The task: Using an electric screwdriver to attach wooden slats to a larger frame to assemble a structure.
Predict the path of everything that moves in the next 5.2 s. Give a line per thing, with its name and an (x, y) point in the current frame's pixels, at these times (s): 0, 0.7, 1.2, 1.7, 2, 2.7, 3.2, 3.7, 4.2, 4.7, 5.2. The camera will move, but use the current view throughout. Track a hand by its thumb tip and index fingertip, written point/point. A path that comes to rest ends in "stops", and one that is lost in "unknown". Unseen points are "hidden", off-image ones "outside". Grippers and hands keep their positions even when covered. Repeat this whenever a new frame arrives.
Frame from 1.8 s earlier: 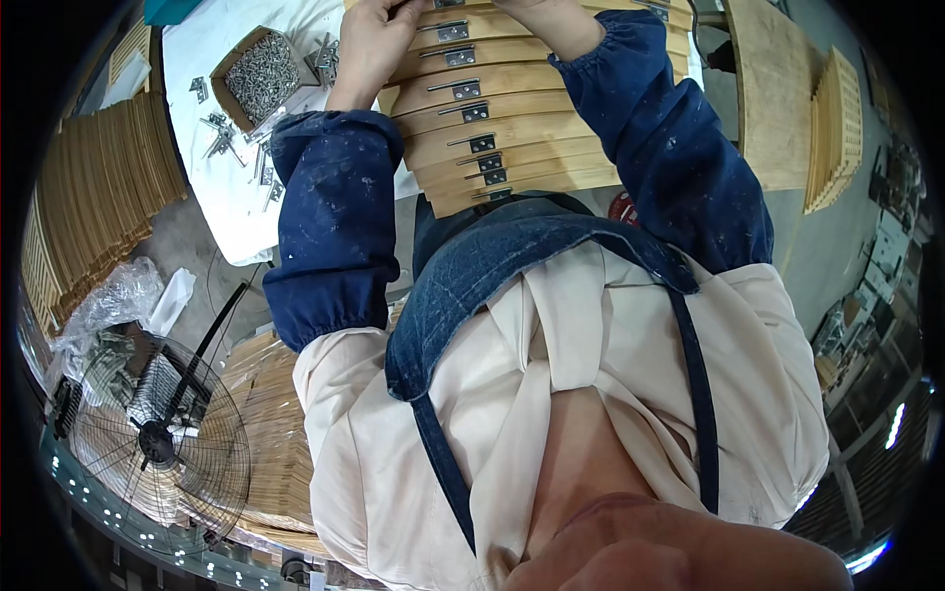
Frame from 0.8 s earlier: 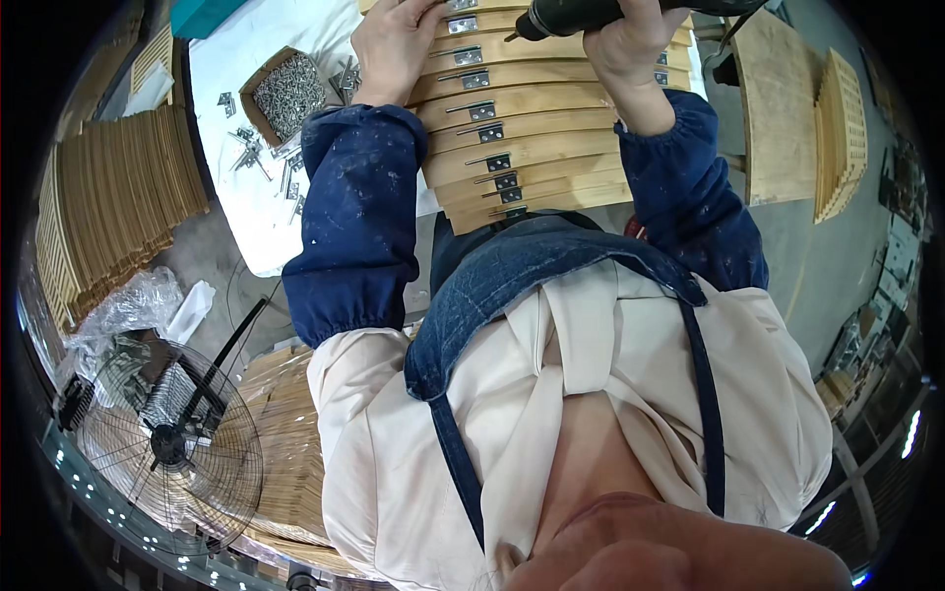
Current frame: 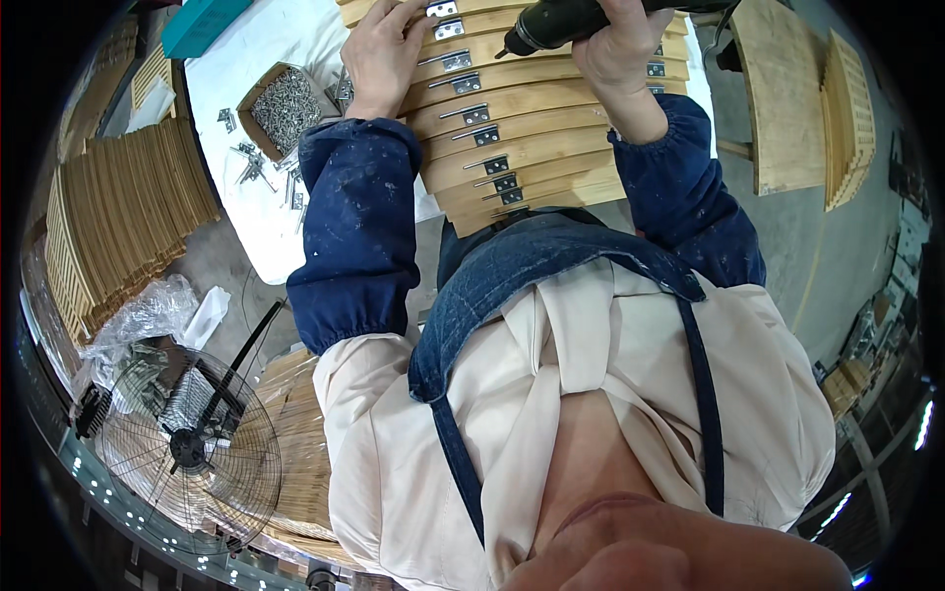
dark green electric screwdriver: (594, 12) (602, 10) (608, 9) (605, 5) (584, 7) hidden hidden hidden hidden hidden outside
small silver screw: hidden hidden (324, 67) (455, 52) (461, 56) (448, 11) hidden hidden hidden hidden hidden
left hand: (428, 20)/(422, 5) (294, 111)/(291, 107) (330, 71)/(329, 64) (444, 59)/(451, 47) (453, 60)/(461, 51) (432, 21)/(437, 11) (432, 13)/(443, 5) (430, 15)/(442, 9) (437, 21)/(437, 10) (449, 15)/(447, 7) (423, 30)/(421, 10)

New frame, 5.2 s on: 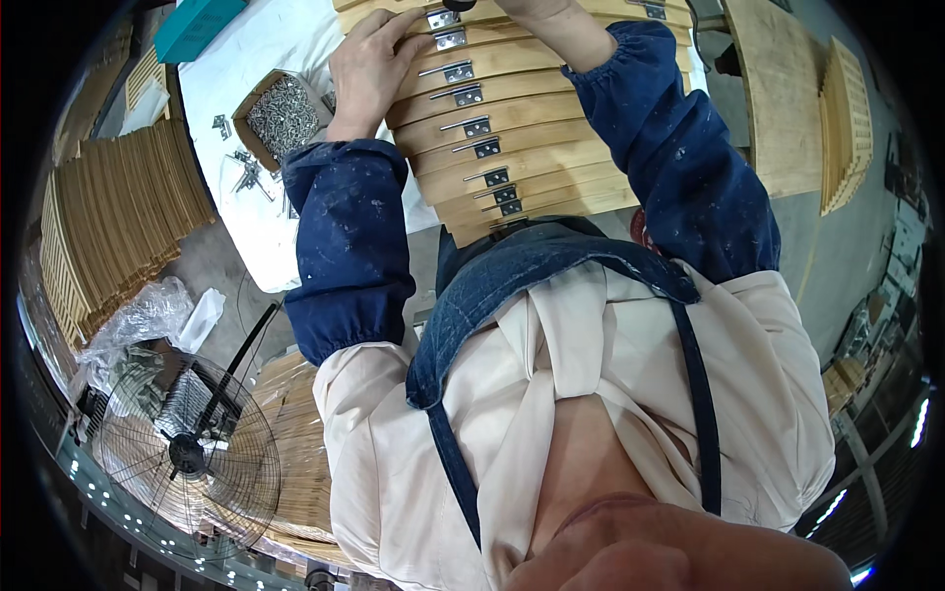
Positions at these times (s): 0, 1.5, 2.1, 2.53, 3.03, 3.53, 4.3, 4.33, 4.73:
dark green electric screwdriver: (461, 4) outside (456, 3) outside outside outside (671, 5) outside (649, 10)
small silver screw: hidden hidden hidden hidden hidden hidden (390, 62) (403, 66) (458, 61)
left hand: (420, 39)/(418, 17) (434, 30)/(426, 19) (428, 34)/(423, 21) (430, 32)/(425, 18) (422, 29)/(418, 14) (277, 96)/(271, 89) (353, 80)/(357, 67) (385, 78)/(391, 64) (437, 70)/(444, 59)

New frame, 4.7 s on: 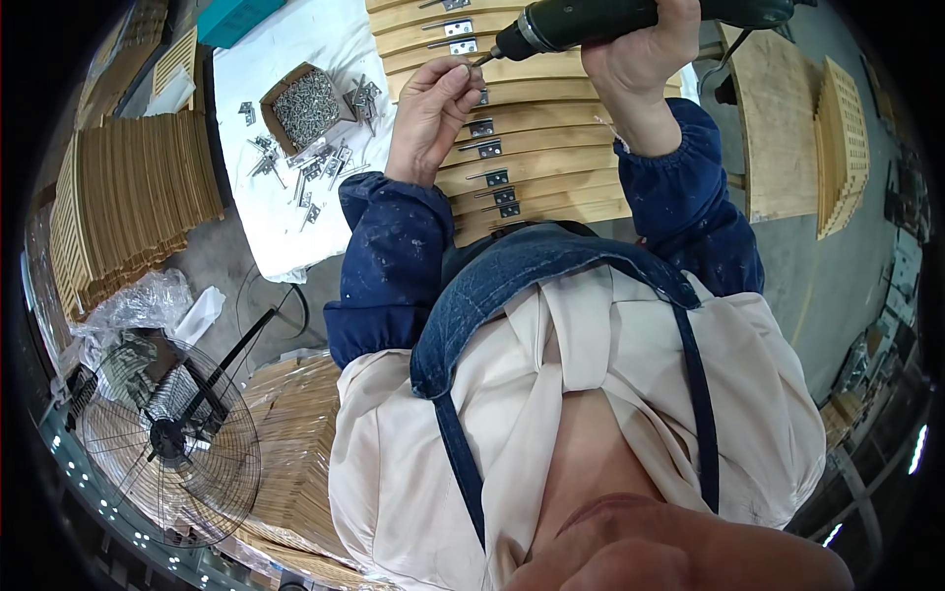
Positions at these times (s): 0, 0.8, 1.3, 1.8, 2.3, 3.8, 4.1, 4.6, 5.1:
dark green electric screwdriver: (628, 10) (497, 8) (500, 13) (465, 14) (458, 15) hidden (481, 8) hidden hidden
small silver screw: (472, 65) (451, 37) (448, 49) (451, 21) hidden hidden hidden hidden hidden
left hand: (453, 71)/(460, 62) (435, 50)/(451, 39) (428, 49)/(451, 45) (432, 38)/(437, 26) (433, 42)/(438, 35) (442, 42)/(440, 28) (445, 40)/(441, 26) (443, 42)/(438, 28) (439, 42)/(434, 28)

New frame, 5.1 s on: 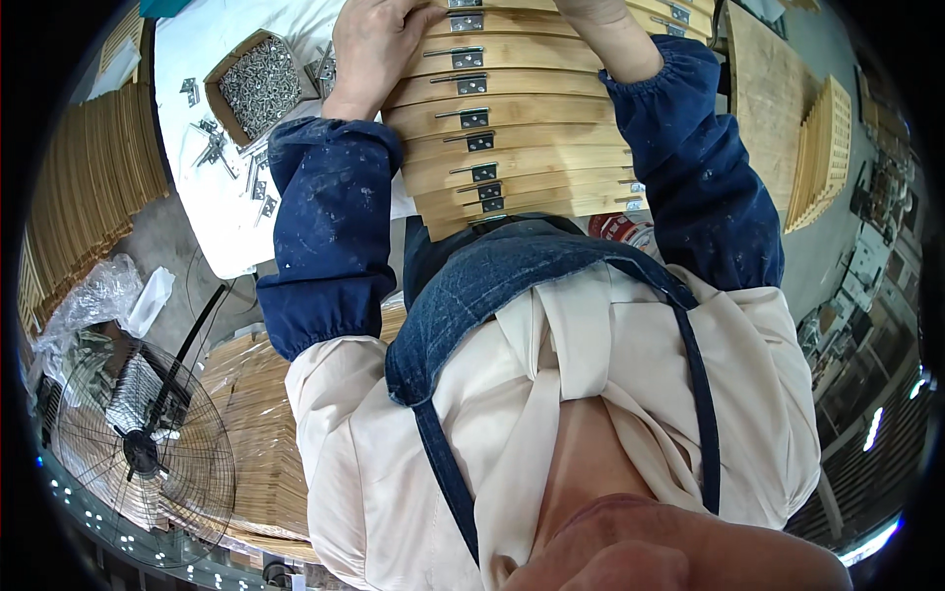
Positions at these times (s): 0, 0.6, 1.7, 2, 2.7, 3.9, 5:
dark green electric screwdriver: hidden outside (691, 30) (700, 40) (682, 32) (716, 33) hidden
small silver screw: hidden hidden hidden hidden hidden (450, 19) outside
left hand: (435, 9)/outside (437, 13)/outside outside outside outside (426, 23)/(437, 7) outside
right hand: outside outside outside (708, 4)/outside outside outside unknown

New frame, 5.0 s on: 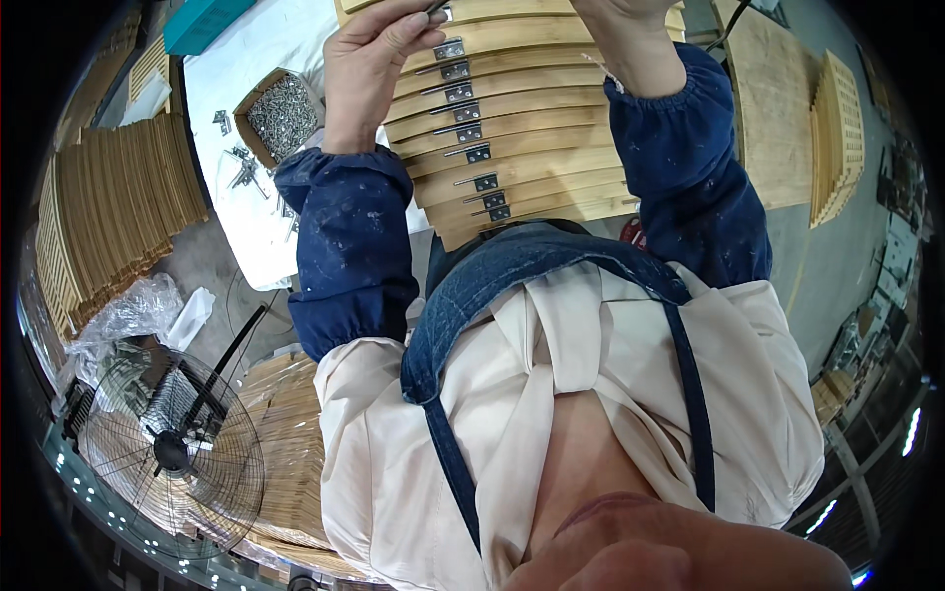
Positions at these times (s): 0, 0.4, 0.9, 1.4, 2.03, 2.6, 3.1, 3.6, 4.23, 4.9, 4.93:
dark green electric screwdriver: hidden hidden hidden hidden hidden hidden outside outside outside outside (496, 3)
left hand: (412, 18)/(419, 4) (425, 7)/outside (437, 17)/(442, 9) (437, 18)/(441, 14) (434, 26)/(430, 9) (434, 26)/(430, 10) (299, 66)/(296, 67) (287, 107)/(284, 104) (423, 56)/(435, 45) (426, 42)/(442, 32) (424, 39)/(437, 29)

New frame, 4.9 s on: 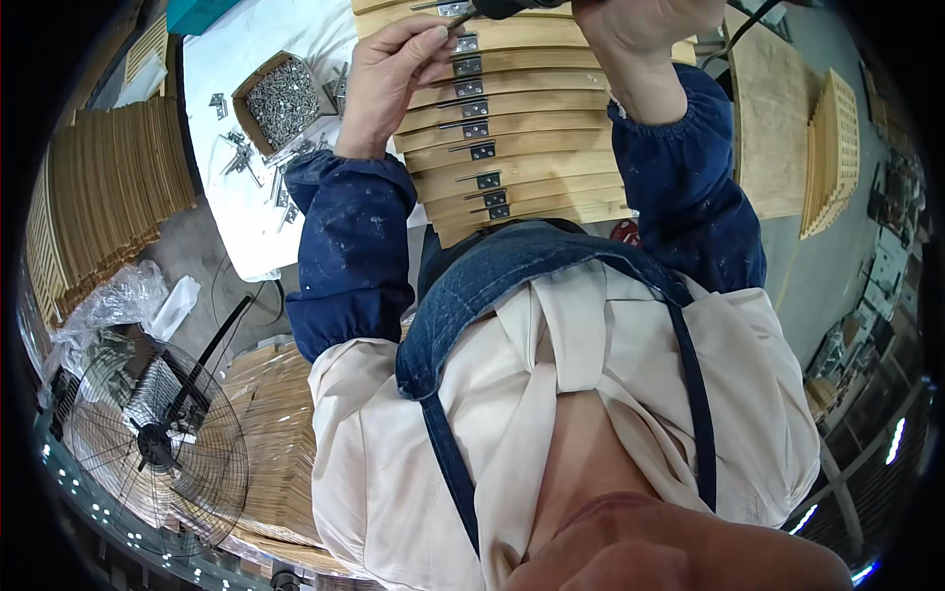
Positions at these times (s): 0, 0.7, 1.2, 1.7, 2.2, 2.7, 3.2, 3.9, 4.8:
dark green electric screwdriver: (524, 4) hidden hidden hidden outside (698, 3) (697, 6) (711, 58) (722, 131)
metal hinge with pin: hidden hidden hidden hidden hidden outside outside hidden (248, 84)
left hand: (435, 34)/(448, 25) (430, 17)/(435, 8) (429, 20)/(434, 15) (416, 11)/outside (417, 7)/outside outside outside outside (239, 88)/(231, 77)

